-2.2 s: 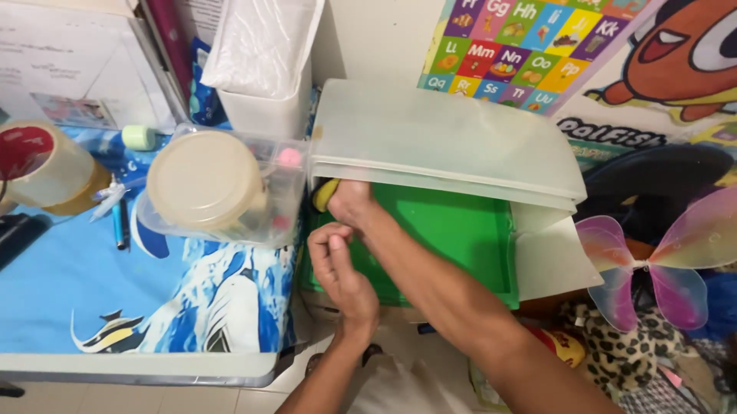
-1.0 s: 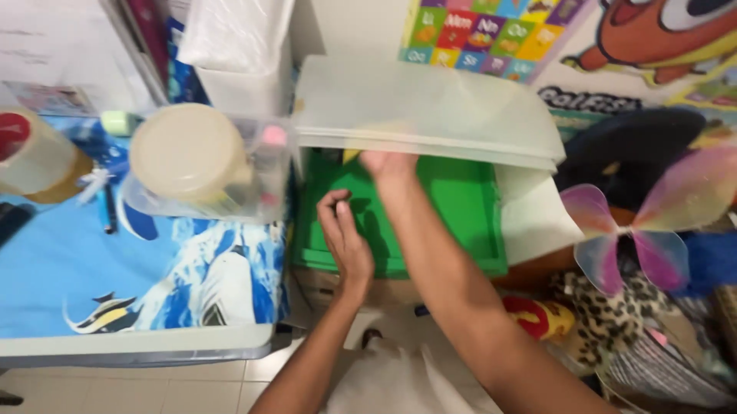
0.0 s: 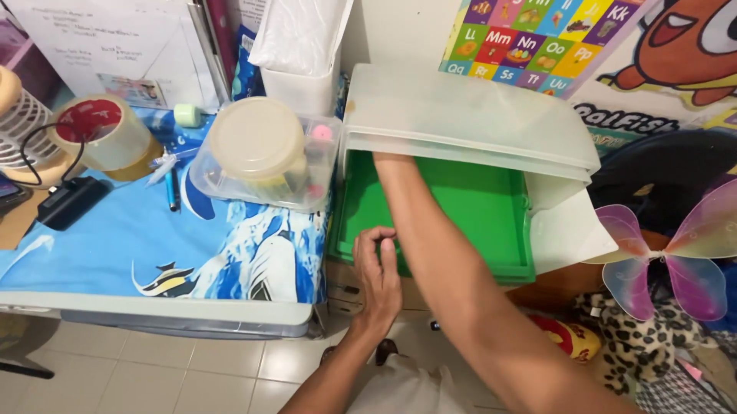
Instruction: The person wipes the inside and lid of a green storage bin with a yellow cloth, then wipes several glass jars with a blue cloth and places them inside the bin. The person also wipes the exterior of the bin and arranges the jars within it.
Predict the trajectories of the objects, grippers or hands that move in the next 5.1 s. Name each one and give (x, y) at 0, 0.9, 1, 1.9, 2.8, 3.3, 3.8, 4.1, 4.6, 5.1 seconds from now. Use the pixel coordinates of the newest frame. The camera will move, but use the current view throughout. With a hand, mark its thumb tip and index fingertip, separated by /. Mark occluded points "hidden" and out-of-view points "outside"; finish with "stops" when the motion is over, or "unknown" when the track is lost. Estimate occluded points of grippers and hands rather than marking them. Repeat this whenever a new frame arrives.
yellow and black cloth: hidden (375, 152) (407, 160) (459, 219) (551, 219) (496, 216) (495, 207) (479, 200) (505, 205) (516, 212)
translucent storage bin lid: (466, 155) (460, 180) (463, 182) (464, 177) (461, 163) (461, 163) (461, 163) (454, 167) (442, 193) (449, 198)
left hand: (389, 240)/(392, 234) (381, 194)/(388, 200) (385, 195)/(387, 209) (387, 182)/(368, 178) (519, 215)/(552, 186) (486, 198)/(497, 187) (515, 208)/(509, 194) (522, 214)/(506, 190) (490, 244)/(477, 244) (526, 262)/(526, 274)
right hand: (398, 99)/(401, 80) (382, 145)/(395, 129) (405, 154)/(417, 139) (517, 199)/(497, 178) (565, 210)/(556, 189) (519, 177)/(527, 158) (571, 191)/(541, 200) (555, 180)/(529, 192) (543, 225)/(519, 239) (543, 233)/(517, 245)

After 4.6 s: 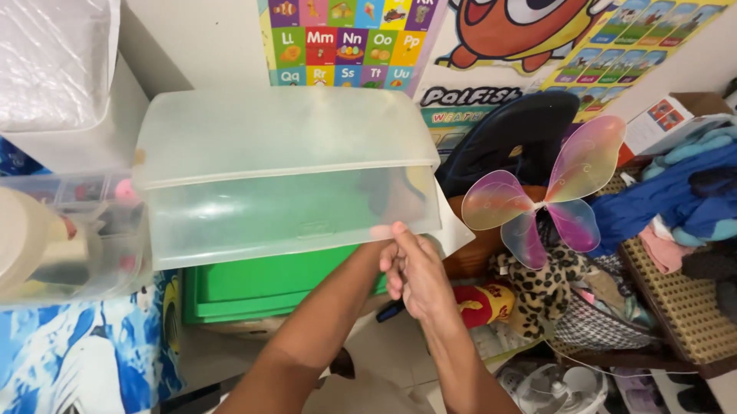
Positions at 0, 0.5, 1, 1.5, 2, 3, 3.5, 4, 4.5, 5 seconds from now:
yellow and black cloth: (397, 193) (399, 203) (344, 312) (351, 321) (401, 269) (312, 230) (367, 213) (239, 216) (239, 237) (284, 299)
translucent storage bin lid: (294, 216) (304, 219) (308, 221) (300, 248) stops
left hand: (393, 234)/(379, 239) (418, 250)/(423, 261) (320, 320)/(321, 292) (321, 325)/(348, 278) (318, 314)/(301, 282) (288, 297)/(245, 266) (285, 295)/(241, 264) (285, 299)/(244, 271) (244, 351)/(219, 361) (219, 345)/(191, 350)
right hand: (403, 224)/(387, 243) (405, 232)/(385, 250) (407, 240)/(389, 261) (416, 310)/(394, 262) (426, 259)/(411, 236) (276, 229)/(287, 192) (365, 218)/(395, 190) (205, 231)/(173, 191) (195, 304)/(161, 280) (247, 324)/(231, 301)

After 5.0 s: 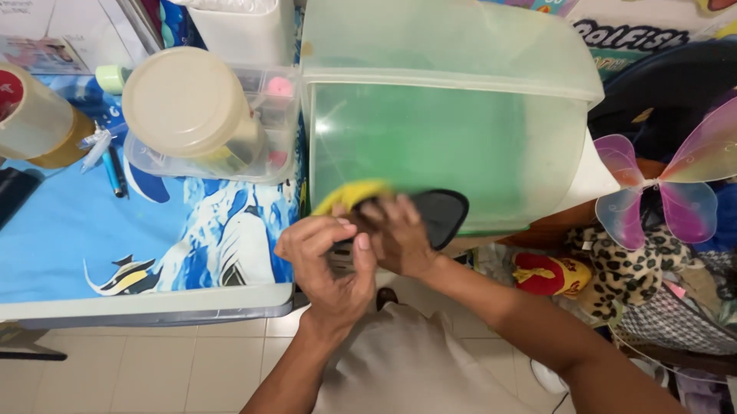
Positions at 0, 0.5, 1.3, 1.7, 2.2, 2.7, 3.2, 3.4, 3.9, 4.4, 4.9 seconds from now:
yellow and black cloth: (394, 215) (401, 146) (461, 160) (502, 157) (442, 225) (436, 212) (507, 94) (408, 58) (486, 49) (373, 32) (368, 53)
left hand: (365, 233)/(349, 229) (387, 177)/(364, 144) (367, 157)/(315, 103) (394, 164)/(350, 114) (391, 163)/(354, 117) (394, 166)/(351, 117) (444, 159)/(415, 127) (441, 163)/(409, 136) (440, 161)/(410, 130) (448, 160)/(418, 131) (444, 162)/(411, 136)
right hand: (355, 232)/(347, 207) (350, 172)/(337, 124) (447, 144)/(472, 104) (524, 143)/(565, 118) (407, 233)/(414, 211) (382, 223)/(386, 219) (515, 81)/(529, 20) (378, 64)/(378, 7) (489, 13)/(501, 4) outside/(363, 6) (306, 67)/(301, 21)

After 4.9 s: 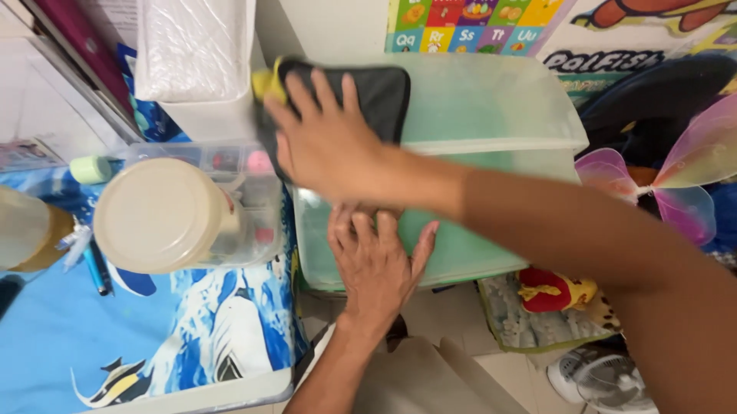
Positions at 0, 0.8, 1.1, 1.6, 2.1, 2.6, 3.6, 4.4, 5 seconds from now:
yellow and black cloth: (343, 113) (390, 63) (468, 66) (328, 70) (457, 61) (491, 86) (461, 123) (484, 201) (334, 207)
left hand: (431, 220)/(394, 197) (433, 222)/(399, 197) (434, 229)/(400, 202) (434, 229)/(400, 206) (431, 223)/(399, 200) (432, 225)/(398, 202) (362, 257)/(339, 221) (278, 350)/(268, 282) outside/(202, 340)
right hand: (281, 135)/(271, 89) (369, 46)/(375, 49) (439, 48)/(440, 48) (291, 59)/(301, 70) (435, 45)/(431, 51) (495, 68)/(522, 53) (438, 88)/(443, 75) (474, 189)/(502, 164) (278, 247)/(273, 196)

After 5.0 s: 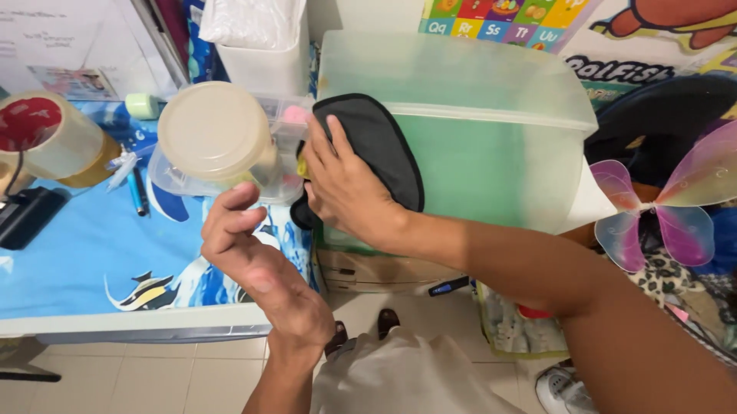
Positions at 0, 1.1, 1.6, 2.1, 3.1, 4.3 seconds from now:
yellow and black cloth: (366, 155) (420, 236) (498, 189) (518, 244) (467, 197) (472, 300)
translucent storage bin lid: (447, 186) (447, 186) (447, 186) (447, 186) (448, 177) (462, 175)
left hand: (256, 271)/(257, 218) (407, 186)/(387, 122) (410, 198)/(387, 132) (409, 208)/(384, 158) (468, 203)/(447, 144) (461, 205)/(444, 147)
right hand: (311, 186)/(313, 138) (378, 256)/(377, 236) (523, 175)/(557, 139) (543, 243)/(544, 233) (497, 181)/(487, 160) (474, 276)/(456, 275)

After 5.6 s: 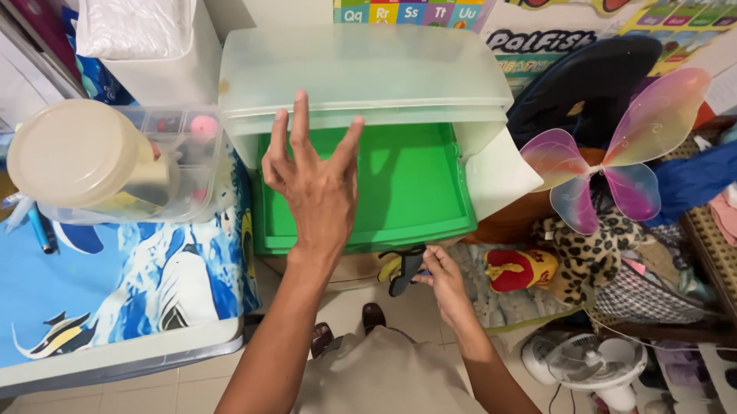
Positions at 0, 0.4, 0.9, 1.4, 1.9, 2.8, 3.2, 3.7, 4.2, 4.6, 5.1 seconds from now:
yellow and black cloth: (402, 268) (402, 275) (345, 264) (299, 327) outside outside outside outside stops
left hand: (343, 152)/(357, 124) (388, 262)/(380, 250) (363, 280)/(345, 276) (273, 359)/(274, 349) outside outside outside outside outside outside outside
right hand: (427, 250)/(416, 251) (421, 254)/(412, 257) (374, 272)/(364, 265) (327, 322)/(315, 309) outside outside outside outside outside outside outside

